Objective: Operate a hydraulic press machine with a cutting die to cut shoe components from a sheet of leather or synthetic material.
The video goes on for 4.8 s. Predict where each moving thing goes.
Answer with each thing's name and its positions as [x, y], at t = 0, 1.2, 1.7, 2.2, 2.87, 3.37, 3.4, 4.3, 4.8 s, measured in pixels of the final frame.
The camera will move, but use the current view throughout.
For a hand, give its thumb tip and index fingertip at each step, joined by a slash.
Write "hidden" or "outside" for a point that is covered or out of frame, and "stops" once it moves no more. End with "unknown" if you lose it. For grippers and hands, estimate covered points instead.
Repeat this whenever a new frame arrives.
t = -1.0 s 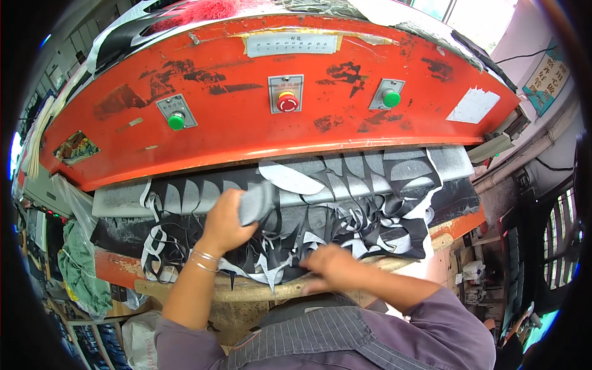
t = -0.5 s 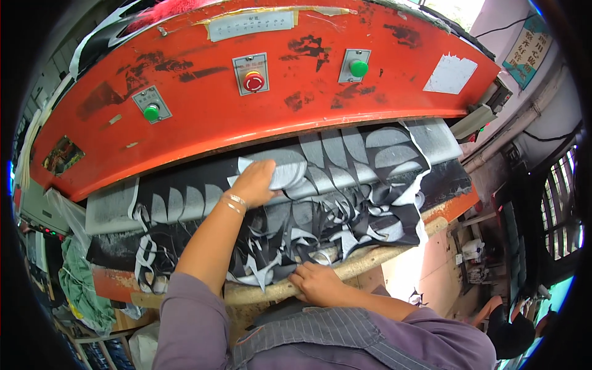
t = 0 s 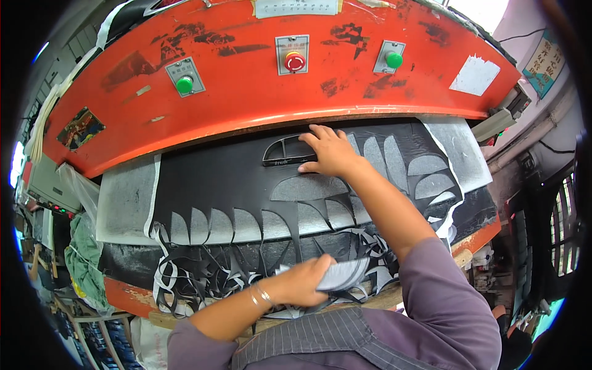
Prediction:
stack of cut leather pieces: [340, 275] [245, 355] outside hidden hidden hidden hidden hidden hidden
curved metal cutting die: [291, 151] [325, 159] [324, 105] [307, 165] [271, 173] [261, 172] [262, 173] hidden hidden
left hand: [319, 287]/[326, 263] [219, 367]/[222, 325] outside outside [206, 215]/[199, 201] [250, 211]/[238, 179] [249, 212]/[238, 179] [230, 256]/[223, 263] [257, 296]/[255, 294]
right hand: [303, 166]/[304, 137] [345, 155]/[339, 149] [328, 111]/[329, 87] [292, 207]/[305, 177] [282, 212]/[281, 179] [267, 218]/[269, 183] [266, 219]/[269, 184] [353, 199]/[360, 189] [278, 303]/[279, 294]

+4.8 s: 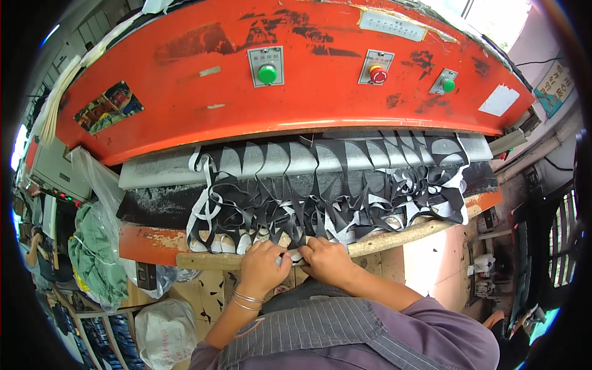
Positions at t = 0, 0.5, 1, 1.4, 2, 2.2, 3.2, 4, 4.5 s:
curved metal cutting die: hidden [312, 129] [289, 134] [279, 135] hidden hidden [296, 129] [266, 136] [258, 141]
left hand: [286, 256]/[283, 254] [287, 167]/[287, 158] [268, 157]/[262, 131] [257, 161]/[255, 133] [285, 81]/[280, 85] [282, 110]/[272, 120] [256, 201]/[256, 199] [249, 150]/[245, 135] [252, 122]/[251, 113]
right hand: [305, 266]/[307, 255] [305, 150]/[324, 139] [280, 162]/[303, 138] [276, 176]/[293, 151] [452, 69]/[466, 82] [439, 80]/[456, 87] [283, 143]/[307, 132] [264, 175]/[279, 147] [318, 104]/[353, 84]

